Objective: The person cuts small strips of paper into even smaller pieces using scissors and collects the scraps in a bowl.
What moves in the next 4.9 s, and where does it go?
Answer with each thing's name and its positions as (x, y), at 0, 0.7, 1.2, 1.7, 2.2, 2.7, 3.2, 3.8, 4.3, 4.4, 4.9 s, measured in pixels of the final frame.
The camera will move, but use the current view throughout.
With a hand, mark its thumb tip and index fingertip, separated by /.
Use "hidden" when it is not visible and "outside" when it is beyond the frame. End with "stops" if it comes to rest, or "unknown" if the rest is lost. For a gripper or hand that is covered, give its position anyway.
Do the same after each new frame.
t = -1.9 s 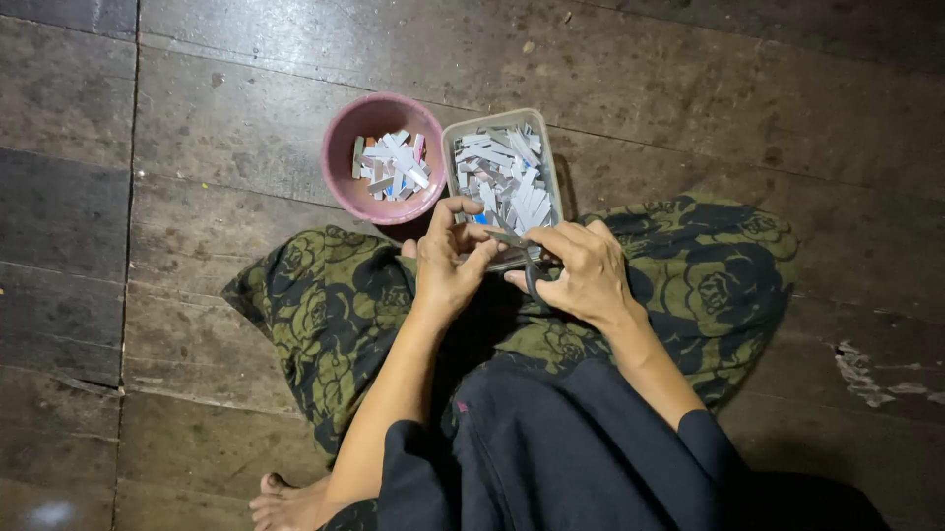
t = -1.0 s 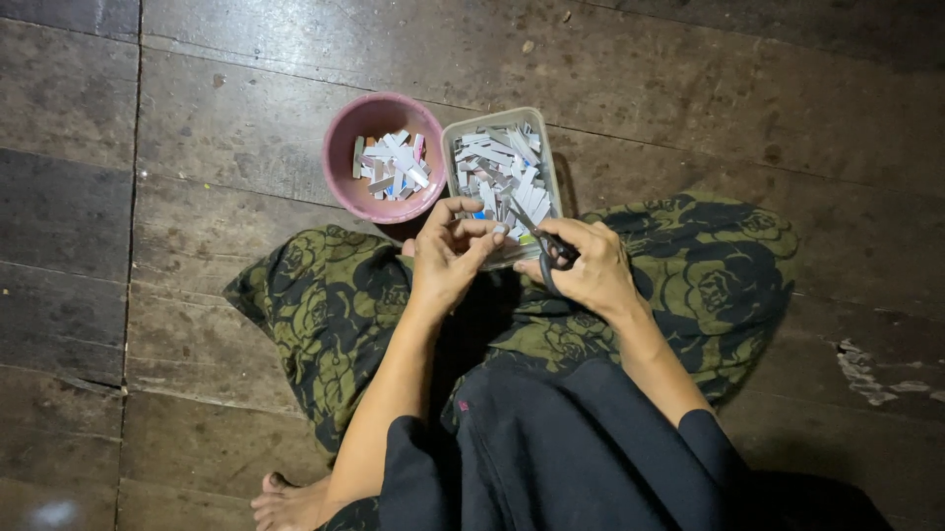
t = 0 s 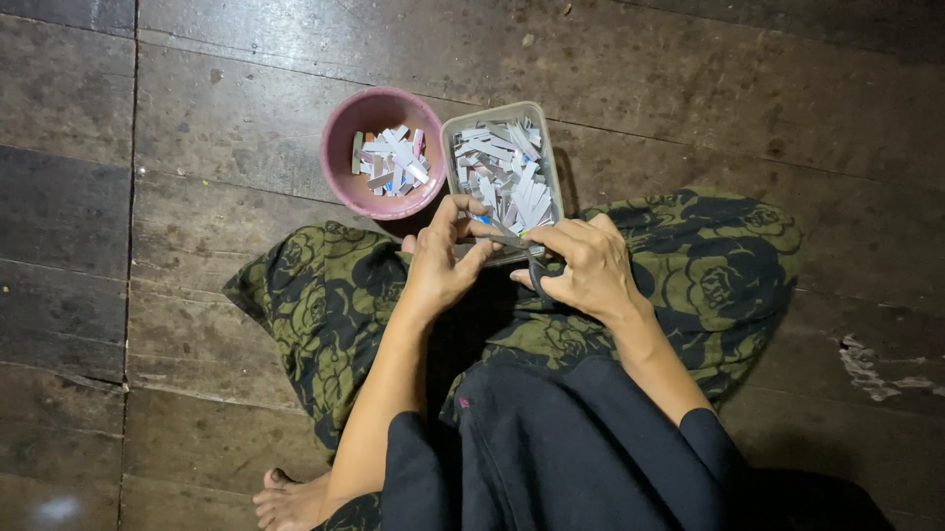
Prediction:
small white paper strip: (487, 239) (498, 224) (497, 220) (493, 228) (494, 227) (496, 230) (501, 231) (486, 237) stops
left hand: (491, 245)/(482, 212) (489, 223)/(468, 200) (474, 217)/(461, 209) (484, 218)/(472, 203) (503, 235)/(478, 211) (501, 238)/(478, 216) (504, 236)/(475, 213) (501, 244)/(490, 209) (493, 251)/(490, 210) stops

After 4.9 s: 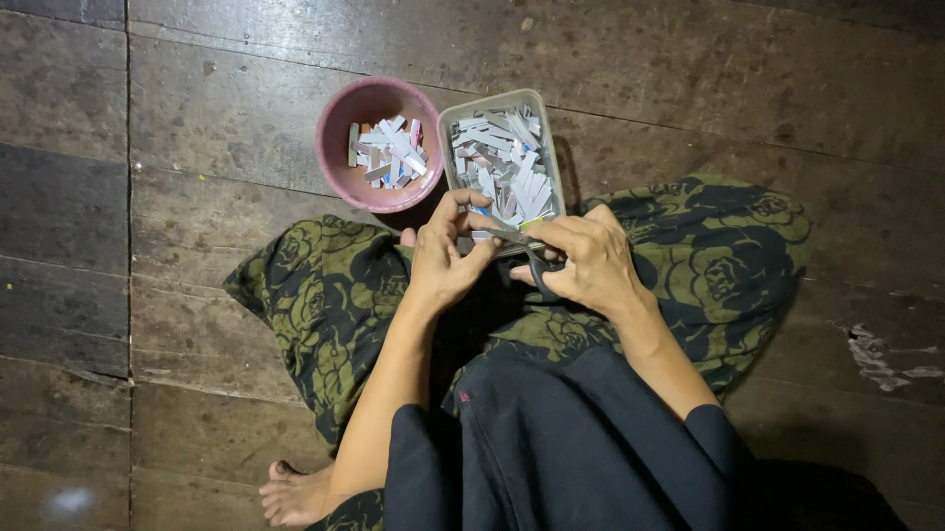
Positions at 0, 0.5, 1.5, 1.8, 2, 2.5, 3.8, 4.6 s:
black-handled scissors: (532, 243) (560, 210) (559, 207) (557, 202) (549, 210) (540, 221) (531, 228) (545, 222)
small white paper strip: hidden hidden hidden (487, 195) (494, 199) (490, 201) (502, 215) (502, 211)
left hand: (491, 248)/(486, 206) (411, 174)/(403, 163) (515, 211)/(506, 204) (490, 203)/(488, 185) (501, 205)/(498, 190) (492, 204)/(475, 180) (506, 214)/(482, 198) (503, 213)/(475, 192)
right hand: (516, 270)/(527, 237) (539, 234)/(559, 205) (538, 233)/(554, 199) (539, 231)/(551, 202) (527, 239)/(541, 206) (522, 253)/(539, 216) (516, 249)/(532, 218) (525, 253)/(544, 221)

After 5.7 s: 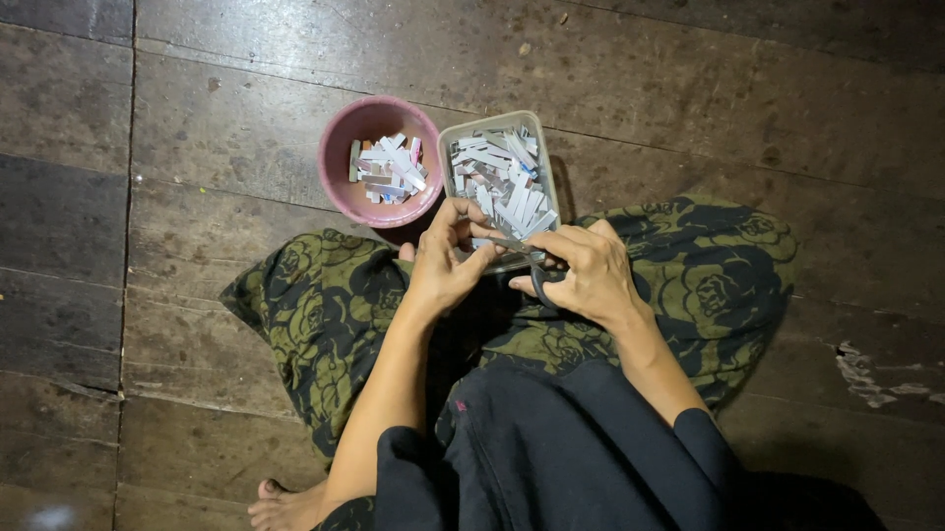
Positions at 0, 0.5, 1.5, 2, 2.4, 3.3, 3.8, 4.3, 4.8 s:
left hand: (503, 249)/(484, 223) (487, 230)/(473, 211) (500, 240)/(480, 202) (498, 245)/(483, 212) (498, 246)/(481, 214) (504, 239)/(488, 209) (496, 249)/(489, 215) stops

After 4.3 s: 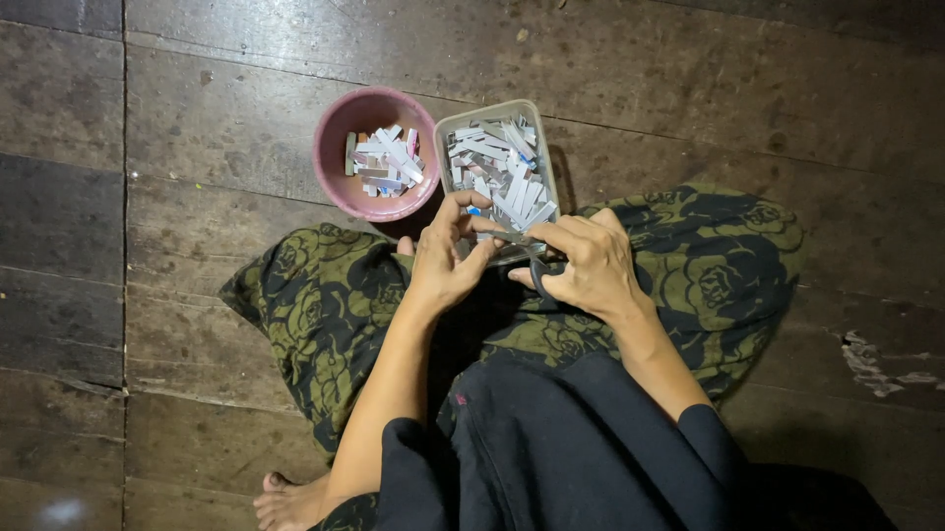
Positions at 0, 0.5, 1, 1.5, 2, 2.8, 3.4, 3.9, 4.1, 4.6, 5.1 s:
black-handled scissors: (530, 245) (530, 245) (534, 242) (572, 222) (576, 215) (559, 216) (556, 217) (533, 237) stops
small white paper strip: (486, 236) (486, 236) (476, 221) (381, 177) stops
left hand: (492, 244)/(484, 208) (493, 244)/(485, 208) (493, 229)/(484, 200) (518, 210)/(525, 211) (539, 221)/(534, 208) (503, 222)/(499, 196) (518, 229)/(498, 199) (507, 225)/(501, 201) (506, 226)/(506, 213) (509, 232)/(512, 223) (509, 233)/(512, 225)
right hand: (514, 271)/(529, 239) (514, 272)/(529, 241) (516, 263)/(531, 237) (541, 236)/(563, 206) (550, 226)/(567, 203) (534, 237)/(552, 211) (532, 239)/(551, 211) (512, 260)/(535, 228) stops

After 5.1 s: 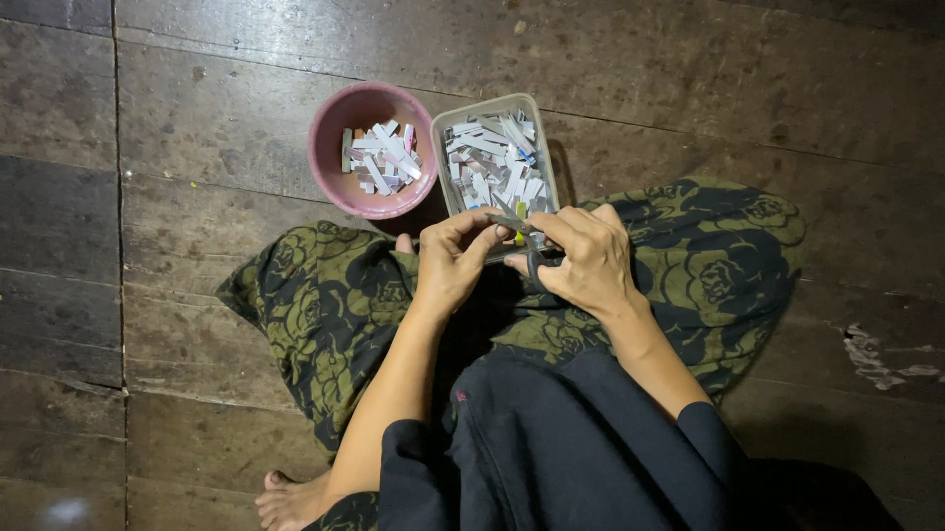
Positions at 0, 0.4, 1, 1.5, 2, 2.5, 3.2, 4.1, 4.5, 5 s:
small white paper strip: (499, 223) (503, 220) (486, 226) (485, 231) (485, 218) (493, 213) (482, 214) (480, 216) stops
left hand: (506, 228)/(509, 221) (507, 228)/(508, 224) (501, 226)/(493, 193) (499, 233)/(491, 203) (496, 222)/(473, 187) (483, 212)/(470, 198) (475, 213)/(464, 205) stops
right hand: (510, 255)/(530, 225) (516, 255)/(531, 229) (513, 267)/(532, 233) (518, 263)/(530, 235) (516, 270)/(525, 244) (516, 267)/(524, 241) (505, 262)/(527, 239) (497, 277)/(522, 240) (499, 273)/(522, 243) (506, 264)/(522, 239)

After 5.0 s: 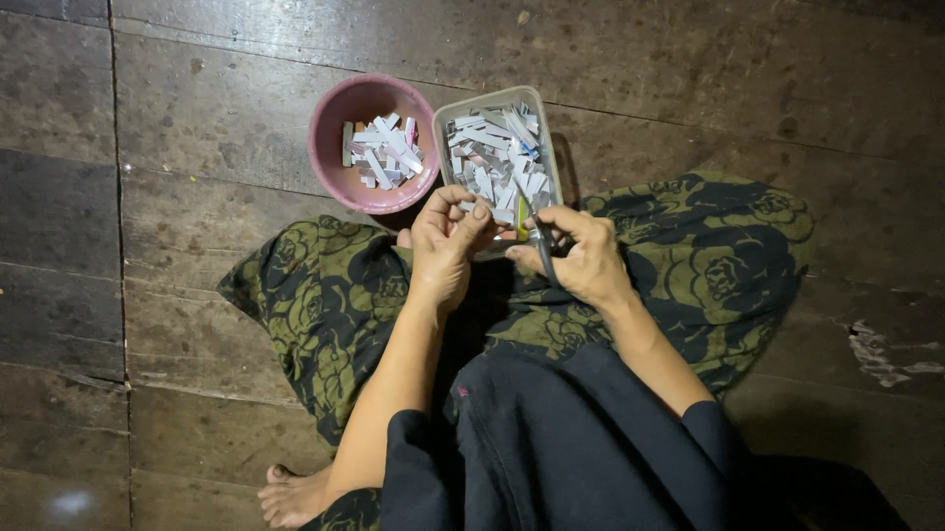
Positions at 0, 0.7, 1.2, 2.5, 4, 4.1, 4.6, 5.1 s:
black-handled scissors: (537, 229) (532, 236) (531, 232) (543, 224) (538, 230) (550, 220) (557, 215) (538, 225)
small white paper strip: (489, 212) (495, 214) (500, 219) (501, 217) (488, 226) (459, 199) hidden hidden
left hand: (480, 206)/(468, 199) (500, 215)/(487, 182) (503, 226)/(487, 194) (501, 223)/(479, 192) (503, 230)/(485, 193) (470, 200)/(459, 179) (511, 213)/(506, 194) (488, 217)/(486, 200)
right hand: (509, 256)/(526, 230) (511, 260)/(530, 230) (517, 257)/(531, 227) (523, 255)/(544, 224) (512, 258)/(533, 226) (523, 247)/(546, 215) (533, 241)/(550, 210) (516, 255)/(538, 221)

